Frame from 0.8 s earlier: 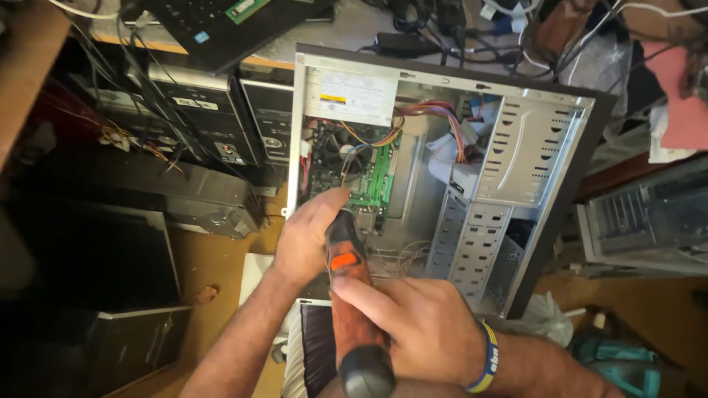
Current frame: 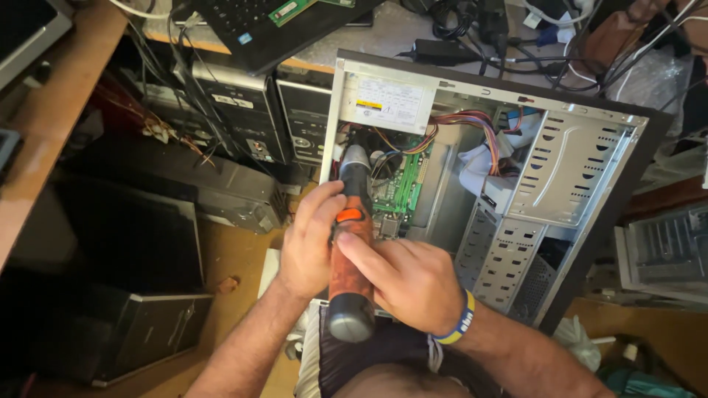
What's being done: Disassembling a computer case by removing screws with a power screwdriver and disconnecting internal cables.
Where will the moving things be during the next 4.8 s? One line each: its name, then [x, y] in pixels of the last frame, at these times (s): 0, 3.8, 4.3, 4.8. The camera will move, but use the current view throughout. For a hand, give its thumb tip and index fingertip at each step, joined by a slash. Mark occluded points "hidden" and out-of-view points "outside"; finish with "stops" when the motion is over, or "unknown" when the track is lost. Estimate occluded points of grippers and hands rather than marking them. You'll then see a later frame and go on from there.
orange and black power screwdriver: [352, 245] hidden hidden [365, 147]
open metal computer case: [481, 193] hidden [457, 187] [466, 181]

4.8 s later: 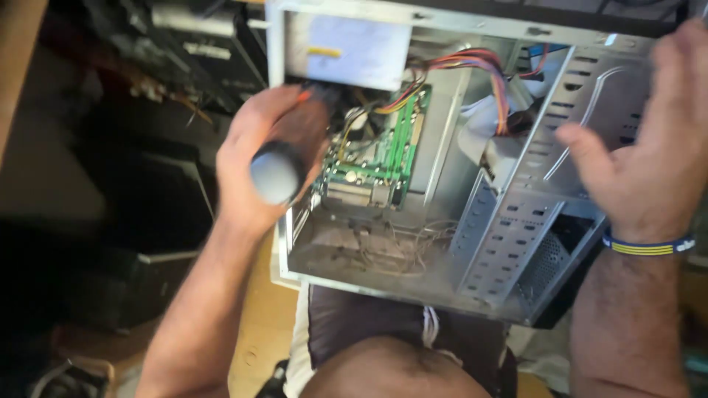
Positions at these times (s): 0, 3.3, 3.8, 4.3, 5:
orange and black power screwdriver: [297, 144] [170, 234] [167, 287] [132, 286] outside
open metal computer case: [470, 155] hidden [407, 157] stops
small screw: hidden hidden [281, 165] [330, 189] [320, 212]
left hand: [322, 143]/[297, 97] [198, 199]/[199, 237] [155, 325]/[134, 276] [142, 330]/[88, 273] [22, 382]/[36, 301]

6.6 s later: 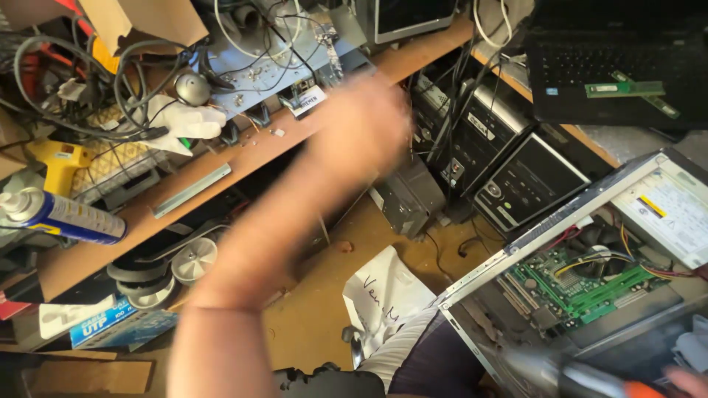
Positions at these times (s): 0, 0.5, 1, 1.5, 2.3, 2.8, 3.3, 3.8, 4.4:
green motherboard with CPU fan: [581, 285] [581, 285] [581, 285] [581, 285] [585, 287] [579, 281] [587, 286] [590, 306] [586, 320]
left hand: [384, 119]/[380, 128] [234, 51]/[234, 46] [425, 174]/[427, 153] [564, 371]/[559, 357] [601, 274]/[623, 264] [565, 266]/[630, 264] [574, 257]/[631, 257] [583, 281]/[640, 275] [567, 304]/[641, 297]

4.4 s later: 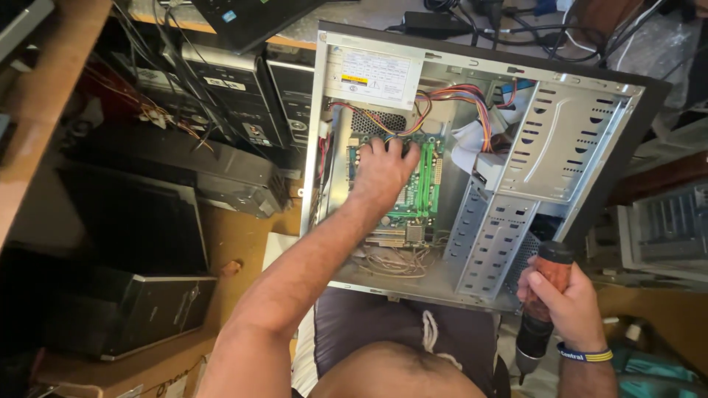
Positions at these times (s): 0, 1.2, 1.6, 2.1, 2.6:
orange and black power screwdriver: [542, 304] [541, 304] [543, 310] [612, 293] [573, 307]
left hand: [380, 188]/[413, 144] [385, 181]/[398, 175] [399, 176]/[404, 178] [498, 354]/[503, 285] [498, 323]/[502, 285]
right hand: [531, 275]/[533, 265] [530, 278]/[530, 265] [524, 283]/[526, 266] [627, 312]/[609, 260] [643, 325]/[649, 279]

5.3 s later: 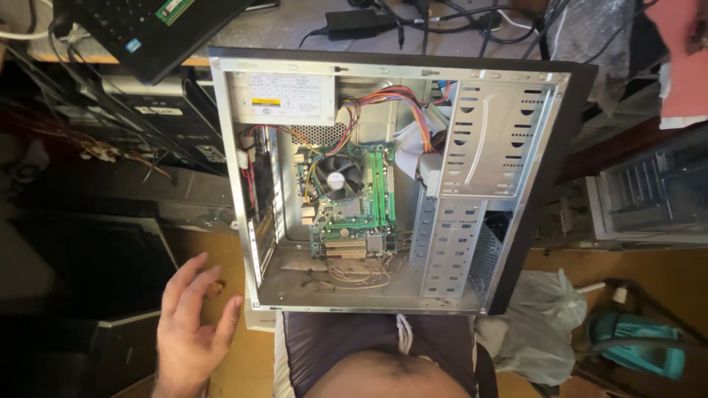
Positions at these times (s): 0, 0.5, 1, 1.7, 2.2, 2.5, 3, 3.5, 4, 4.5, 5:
open metal computer case: [393, 182] [393, 182] [393, 182] [393, 182] [397, 184] [400, 186] [407, 192] [409, 193] [412, 190] [397, 194] [386, 187]
left hand: [235, 299]/[215, 273] [237, 295]/[227, 277] [242, 300]/[235, 281] [217, 231]/[222, 214] [239, 232]/[236, 213] [248, 235]/[240, 213] [247, 238]/[242, 216] [248, 239]/[242, 215] [250, 237]/[243, 213] [252, 236]/[242, 216] [249, 236]/[237, 214]

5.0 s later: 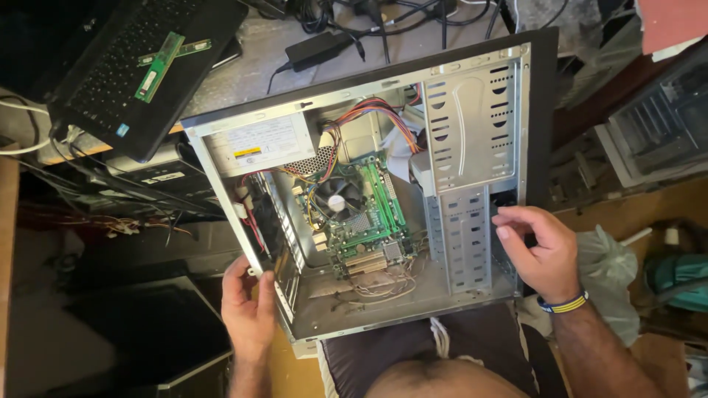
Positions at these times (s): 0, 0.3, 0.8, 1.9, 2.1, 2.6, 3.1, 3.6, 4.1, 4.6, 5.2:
multicolored ATX power cable bundle: [385, 109] [385, 109] [379, 109] [325, 179] [320, 189] [319, 195] [324, 189] [329, 195] [311, 180] [320, 159] [330, 163]
drive power cable with SATA and Molex connectors: [363, 130] [363, 130] [363, 130] [363, 130] [363, 130] [362, 104] [279, 197] [299, 186] [325, 179] [375, 103] [379, 118]
gray ribbon cable: [399, 155] [399, 155] [399, 155] [399, 155] [379, 168] [201, 331] stops
left hand: [268, 276]/[251, 257] [277, 276]/[256, 259] [417, 129]/[406, 137] [316, 202]/[331, 187] [314, 214]/[329, 201] [306, 233]/[317, 222] [330, 214]/[325, 210] [321, 186]/[337, 178] [282, 158]/[309, 170] [309, 161]/[325, 165] [326, 171]/[339, 166]
right hand: [502, 226]/[502, 211] [505, 228]/[504, 212] [503, 223]/[500, 209] [420, 238]/[416, 209] [390, 185]/[384, 158] [379, 107]/[384, 108] [323, 184]/[311, 154] [334, 150]/[311, 101] [361, 201]/[363, 170] [426, 90]/[392, 83] [430, 98]/[394, 97]

